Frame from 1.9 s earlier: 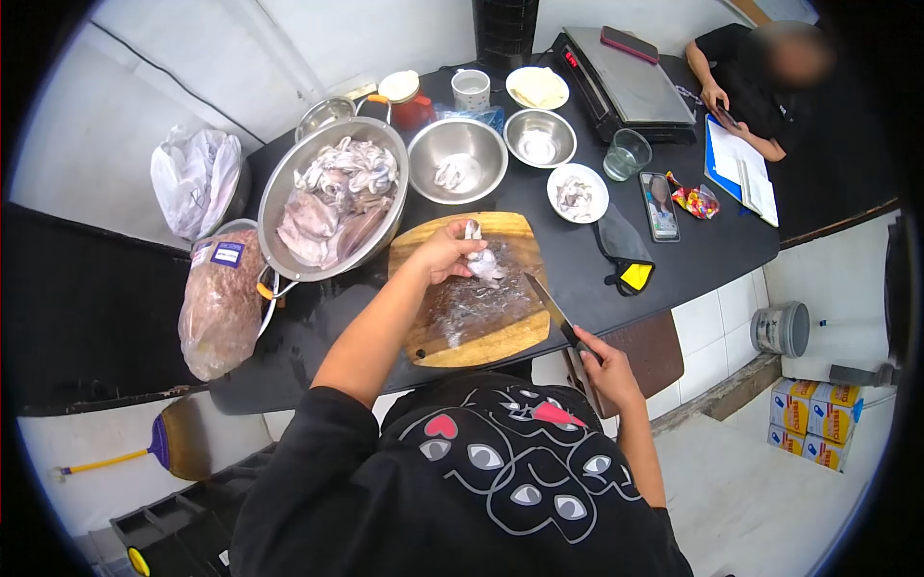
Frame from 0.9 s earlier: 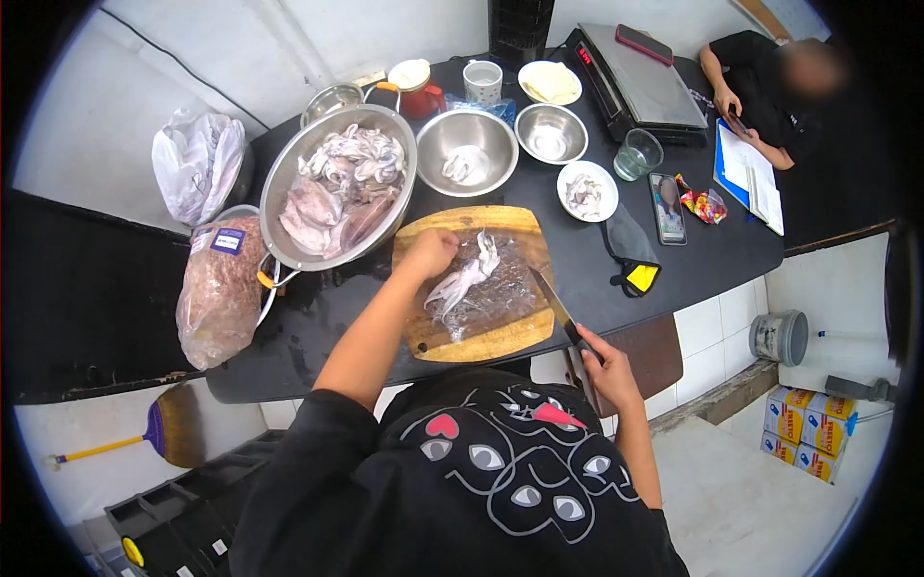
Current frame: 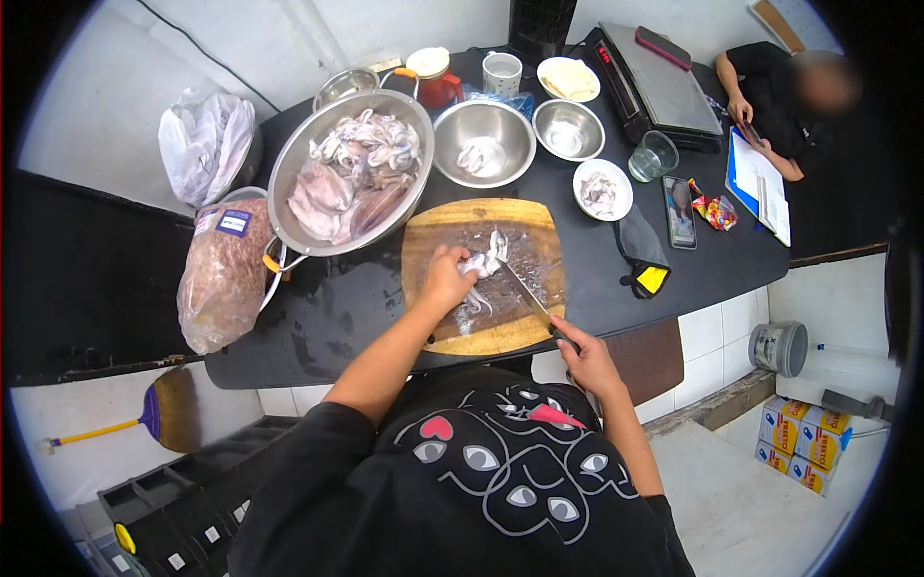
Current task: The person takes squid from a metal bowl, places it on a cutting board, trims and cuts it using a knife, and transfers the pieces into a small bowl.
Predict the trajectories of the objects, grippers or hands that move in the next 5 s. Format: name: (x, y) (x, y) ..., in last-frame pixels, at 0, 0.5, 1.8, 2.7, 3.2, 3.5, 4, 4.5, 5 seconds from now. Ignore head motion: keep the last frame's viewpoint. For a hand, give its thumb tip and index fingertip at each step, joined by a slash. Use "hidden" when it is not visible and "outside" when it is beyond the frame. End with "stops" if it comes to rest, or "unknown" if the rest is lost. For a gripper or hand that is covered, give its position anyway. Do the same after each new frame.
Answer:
kitchen knife with black handle: (539, 306) (508, 303) (498, 301) (495, 296) (489, 292) (493, 295) (484, 287) (495, 300) (518, 307)
left hand: (475, 272)/(467, 260) (469, 280)/(462, 262) (464, 280)/(454, 264) (461, 280)/(452, 266) (461, 281)/(452, 267) (460, 280)/(451, 268) (460, 283)/(454, 269) (462, 297)/(453, 280) (481, 289)/(475, 282)
right hand: (561, 344)/(553, 317) (531, 341)/(524, 312) (524, 334)/(514, 309) (519, 324)/(508, 302) (519, 321)/(505, 298) (523, 323)/(508, 301) (516, 321)/(501, 298) (527, 335)/(513, 312) (549, 343)/(538, 317)

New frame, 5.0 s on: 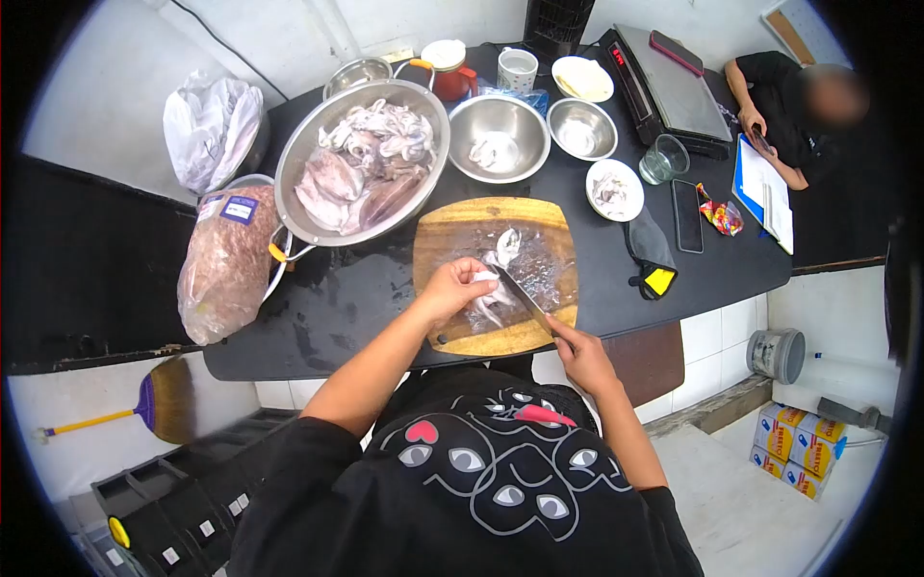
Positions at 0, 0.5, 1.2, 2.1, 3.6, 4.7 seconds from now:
kitchen knife with black handle: (530, 304) (514, 306) (495, 310) (480, 289) (491, 297) (573, 328)
small squid tentacle piece: (488, 293) (473, 278) (474, 281) (472, 281) (463, 278) (479, 269)
left hand: (494, 284)/(487, 277) (466, 279)/(460, 263) (462, 272)/(458, 265) (460, 274)/(455, 266) (465, 281)/(457, 271) (475, 284)/(477, 262)
right hand: (559, 341)/(550, 315) (541, 349)/(532, 319) (518, 349)/(510, 318) (505, 330)/(494, 303) (514, 337)/(503, 310) (593, 370)/(589, 341)

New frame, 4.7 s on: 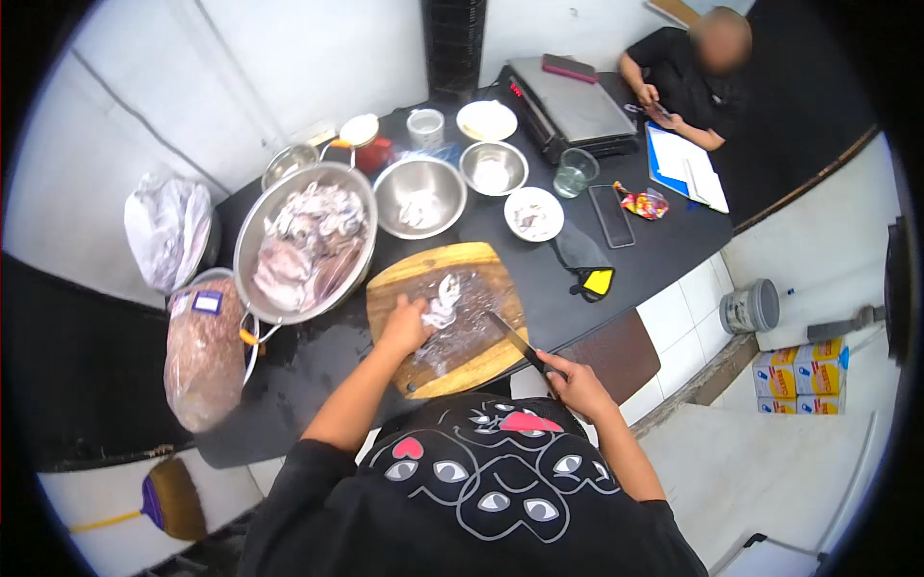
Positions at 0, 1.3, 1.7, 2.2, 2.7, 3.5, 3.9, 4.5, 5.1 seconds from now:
kitchen knife with black handle: (521, 345) (569, 316) (565, 325) (514, 322) (518, 331) (498, 334) (457, 335) stops
raw squid piece: (446, 296) (446, 296) (446, 296) (446, 296) (458, 298) (442, 323) stops
small squid tentacle piece: (429, 317) (533, 215) (534, 215) hidden hidden hidden hidden hidden hidden
left hand: (428, 331)/(425, 311) (541, 205)/(538, 199) (453, 238)/(453, 235) (427, 317)/(422, 297) (462, 316)/(459, 303) (433, 315)/(426, 301) (433, 316)/(427, 304) stops
right hand: (551, 377)/(540, 352) (591, 348)/(584, 322) (586, 354)/(578, 330) (548, 354)/(536, 331) (549, 366)/(539, 340) (523, 366)/(513, 338) (486, 377)/(474, 347) (477, 384)/(467, 353) (480, 383)/(469, 354)

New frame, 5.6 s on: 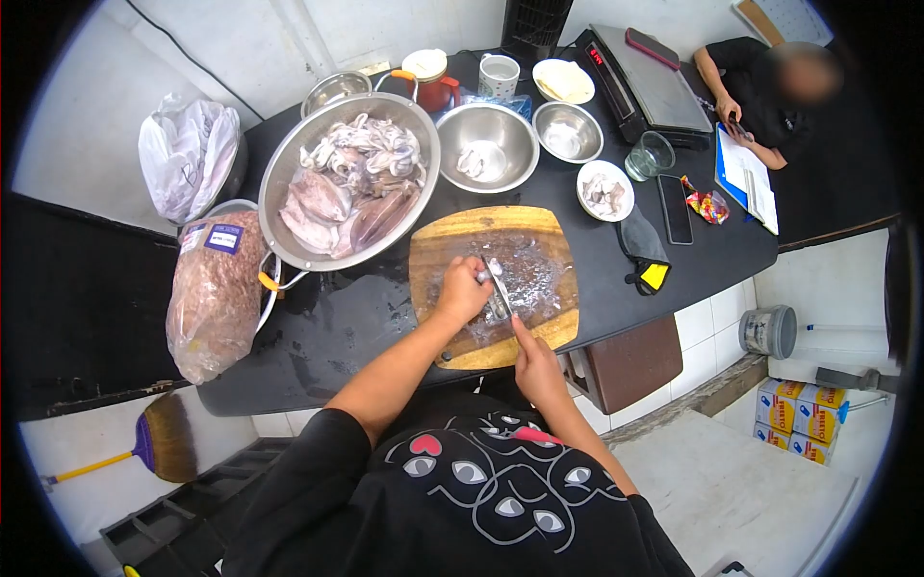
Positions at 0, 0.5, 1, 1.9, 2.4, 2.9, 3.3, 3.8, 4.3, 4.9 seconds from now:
kitchen knife with black handle: (504, 300) (507, 306) (503, 300) (504, 291) (508, 308) (528, 354) (536, 364) (575, 351) (616, 342) (641, 330)
raw squid piece: (494, 284) (494, 284) (492, 283) (495, 282) (498, 284) (499, 287) (500, 293) (502, 313) (501, 312) (559, 234)
left hand: (486, 282)/(481, 272) (486, 280)/(481, 270) (487, 282)/(481, 271) (490, 278)/(477, 256) (487, 279)/(476, 256) (489, 282)/(477, 257) (485, 301)/(480, 275) (471, 311)/(517, 293) (481, 309)/(492, 296) (558, 243)/(556, 240)
right hand: (523, 350)/(517, 318) (522, 359)/(518, 323) (517, 354)/(514, 319) (517, 344)/(512, 311) (522, 361)/(520, 326) (553, 407)/(546, 375) (566, 414)/(556, 384) (602, 405)/(596, 371) (632, 389)/(630, 356) (654, 373)/(652, 342)

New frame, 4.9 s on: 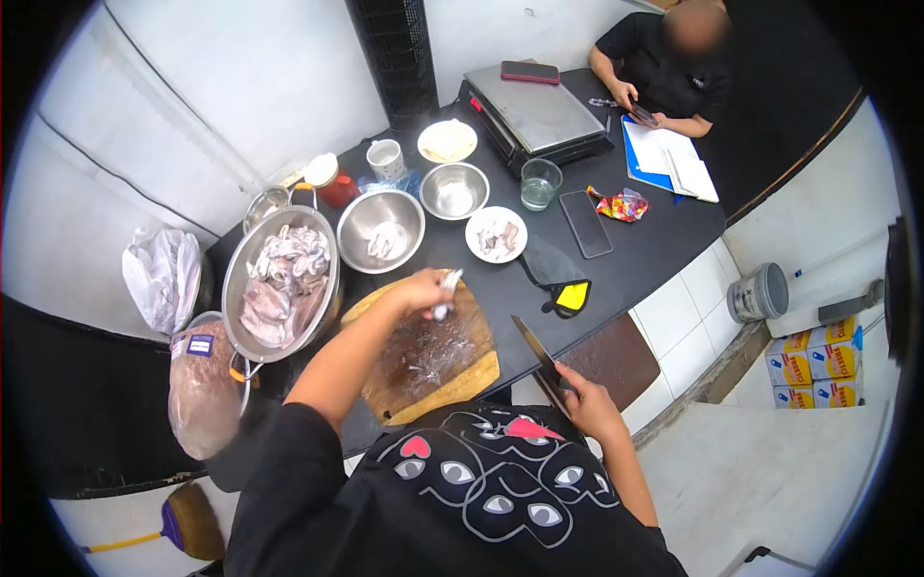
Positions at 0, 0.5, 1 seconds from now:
raw squid piece: (446, 291) (487, 234) (491, 235)
left hand: (450, 299)/(451, 296) (494, 240)/(488, 240) (471, 236)/(468, 239)

